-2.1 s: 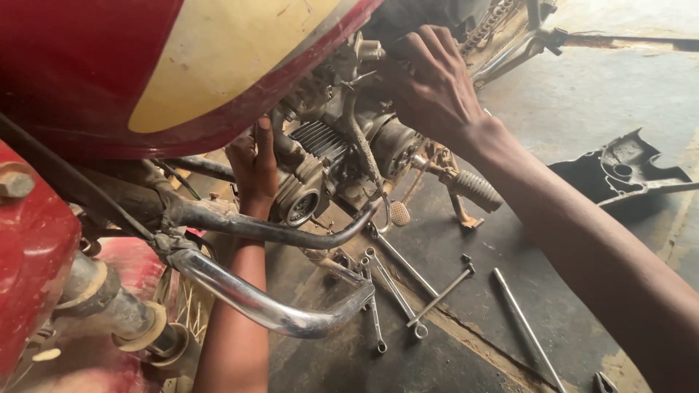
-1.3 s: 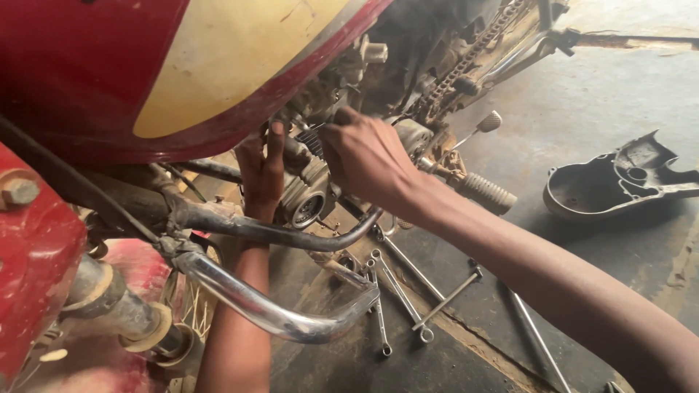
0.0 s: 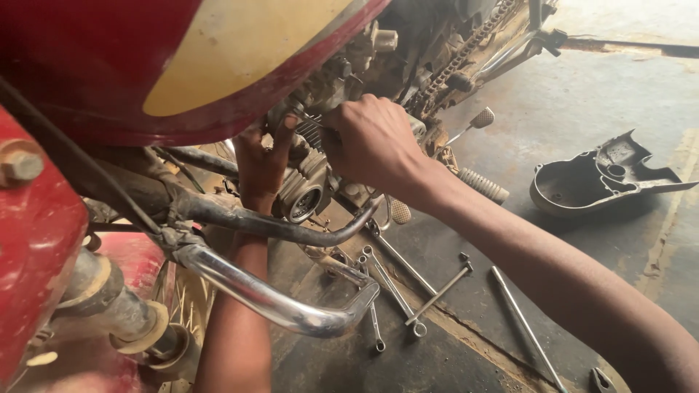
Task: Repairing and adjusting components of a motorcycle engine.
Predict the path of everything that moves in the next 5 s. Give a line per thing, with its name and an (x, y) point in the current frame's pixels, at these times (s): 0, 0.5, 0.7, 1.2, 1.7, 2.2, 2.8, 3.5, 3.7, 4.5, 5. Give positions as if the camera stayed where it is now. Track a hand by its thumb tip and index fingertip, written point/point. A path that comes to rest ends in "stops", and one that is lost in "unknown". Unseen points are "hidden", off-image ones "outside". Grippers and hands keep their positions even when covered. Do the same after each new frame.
small open-end spanner: (321, 123) (310, 119) (311, 128) (314, 131) (315, 142) (393, 100) (329, 116) (315, 123) (316, 123) (307, 119) (312, 117)
left hand: (293, 118)/(289, 128) (291, 122)/(285, 114) (289, 122)/(285, 118) (291, 120)/(287, 120) (277, 112)/(284, 121) (275, 114)/(280, 125) (295, 118)/(291, 128) (296, 125)/(286, 119) (298, 127)/(287, 116) (296, 122)/(283, 104) (280, 120)/(281, 115)
right hand: (332, 130)/(341, 140) (317, 120)/(325, 120) (313, 133)/(314, 120) (316, 143)/(331, 145) (320, 155)/(334, 155) (400, 102)/(408, 118) (336, 130)/(346, 145) (323, 133)/(338, 143) (321, 131)/(328, 137) (317, 123)/(309, 117) (330, 126)/(326, 131)

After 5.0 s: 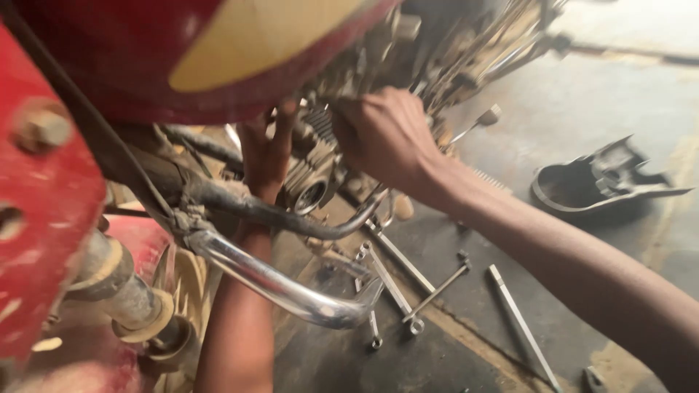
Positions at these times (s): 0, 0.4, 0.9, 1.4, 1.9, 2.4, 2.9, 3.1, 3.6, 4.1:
small open-end spanner: (330, 106) (417, 76) (421, 71) (412, 70) (415, 69) (415, 74) (416, 74) (404, 79) (410, 105) (438, 100)
left hand: (295, 107)/(293, 103) (280, 94)/(277, 82) (284, 94)/(291, 120) (280, 96)/(285, 99) (284, 94)/(289, 97) (281, 95)/(291, 100) (285, 97)/(290, 90) (283, 97)/(291, 99) (282, 98)/(287, 116) (287, 102)/(294, 110)
right hand: (347, 115)/(343, 121) (427, 89)/(423, 71) (426, 78)/(422, 62) (419, 73)/(401, 50) (406, 61)/(402, 63) (419, 64)/(418, 71) (420, 66)/(399, 76) (403, 75)/(389, 84) (399, 108)/(379, 114) (419, 81)/(391, 101)

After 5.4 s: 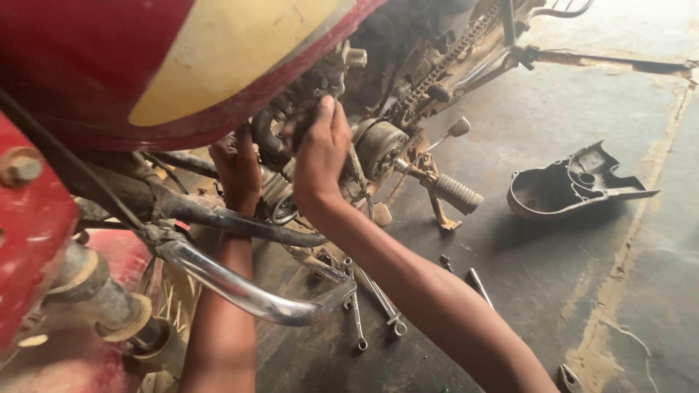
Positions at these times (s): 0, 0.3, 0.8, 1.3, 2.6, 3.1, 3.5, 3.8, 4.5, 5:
small open-end spanner: (333, 100) (349, 108) (367, 108) (321, 114) (354, 109) (354, 114) (352, 116) (356, 119) (430, 244) (516, 384)
small metal fuel-tap cup: hidden hidden hidden hidden (344, 75) (345, 75) (346, 76) (346, 75) (405, 215) (483, 367)
left hand: (246, 121)/(260, 139) (240, 119)/(250, 129) (244, 120)/(248, 113) (249, 118)/(255, 141) (248, 118)/(261, 134) (250, 118)/(262, 126) (251, 118)/(261, 120) (251, 116)/(265, 126) (231, 127)/(240, 129) outside/(382, 384)
right hand: (332, 100)/(305, 112) (357, 100)/(324, 118) (354, 98)/(335, 113) (323, 109)/(308, 116) (357, 70)/(340, 77) (357, 70)/(340, 85) (359, 79)/(346, 82) (355, 88)/(350, 67) (423, 223)/(397, 211) (497, 379)/(475, 351)

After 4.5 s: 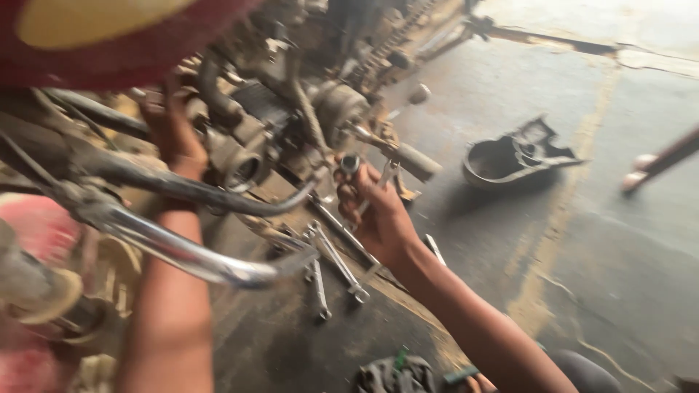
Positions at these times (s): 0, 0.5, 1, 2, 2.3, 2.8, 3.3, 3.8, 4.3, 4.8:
small open-end spanner: (374, 192) (452, 316) (435, 352) (449, 387) (424, 344) (431, 313) (438, 308) stops
small metal fuel-tap cup: (349, 165) (426, 310) (423, 381) outside (390, 353) (359, 363) (365, 363) (354, 357) (354, 354) (356, 352)
small green screwdriver: (400, 360) (400, 360) (400, 360) (400, 360) (400, 360) (400, 360) (406, 359) (413, 358) (381, 383) (375, 381)
left hand: (162, 77)/(174, 81) (338, 356)/(334, 336) outside/(440, 381) (381, 357)/(378, 354) (374, 376)/(370, 347) (370, 366)/(359, 348) (360, 368)/(357, 344) (347, 363)/(349, 347) stops
right hand: (365, 171)/(342, 163) (438, 318)/(419, 298) (424, 376)/(406, 362) outside (397, 365)/(386, 347) (422, 332)/(426, 316) (416, 344)/(391, 329) (422, 346)/(408, 339) (388, 382)/(378, 363) (382, 380)/(373, 363)

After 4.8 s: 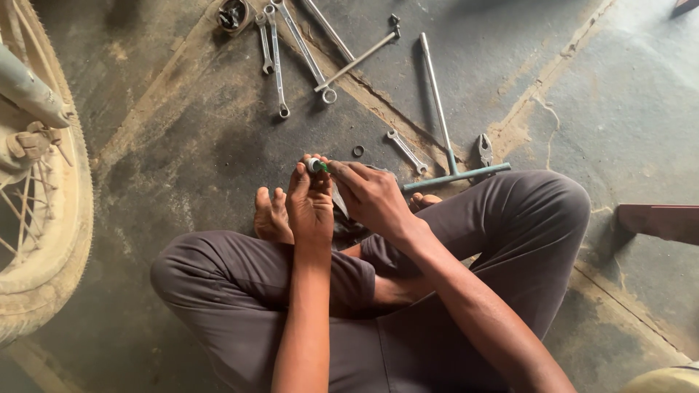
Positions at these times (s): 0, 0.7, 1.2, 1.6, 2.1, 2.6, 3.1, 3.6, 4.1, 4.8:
small green screwdriver: (327, 169) (332, 170) (342, 165) (336, 169) (330, 168) (331, 169) (336, 169) (323, 170) (334, 172) (366, 146)
left hand: (301, 171)/(306, 162) (306, 171)/(310, 159) (306, 170)/(307, 158) (307, 170)/(312, 157) (305, 168)/(310, 158) (306, 167)/(310, 158) (306, 168)/(306, 156) (304, 168)/(308, 159) (308, 168)/(308, 160) (314, 153)/(307, 144)
right hand: (336, 181)/(328, 161) (335, 177)/(332, 164) (349, 166)/(345, 158) (337, 181)/(334, 160) (341, 184)/(327, 160) (344, 179)/(334, 161) (351, 166)/(342, 170) (337, 181)/(326, 163) (343, 174)/(337, 164) (381, 141)/(371, 149)

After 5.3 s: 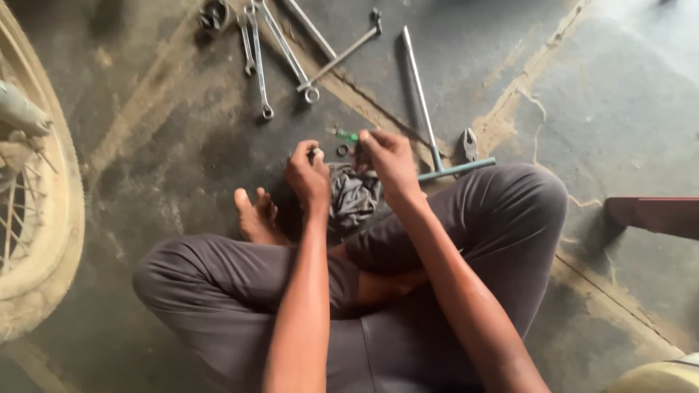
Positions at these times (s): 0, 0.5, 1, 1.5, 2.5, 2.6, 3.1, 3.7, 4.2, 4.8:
small green screwdriver: (349, 136) (344, 151) (324, 154) (328, 158) hidden hidden (336, 164) (336, 161) (328, 160) (333, 156)
left hand: (318, 150)/(314, 141) (298, 158)/(297, 147) (301, 154)/(303, 147) (308, 156)/(306, 148) (319, 151)/(312, 158) (318, 150)/(312, 157) (311, 159)/(309, 146) stops
right hand: (364, 134)/(356, 143) (341, 158)/(339, 143) (328, 163)/(325, 148) (335, 155)/(333, 150) (339, 177)/(327, 157) (336, 178)/(325, 158) (344, 158)/(347, 173) (330, 164)/(330, 152) (327, 166)/(324, 155) (339, 154)/(334, 157)

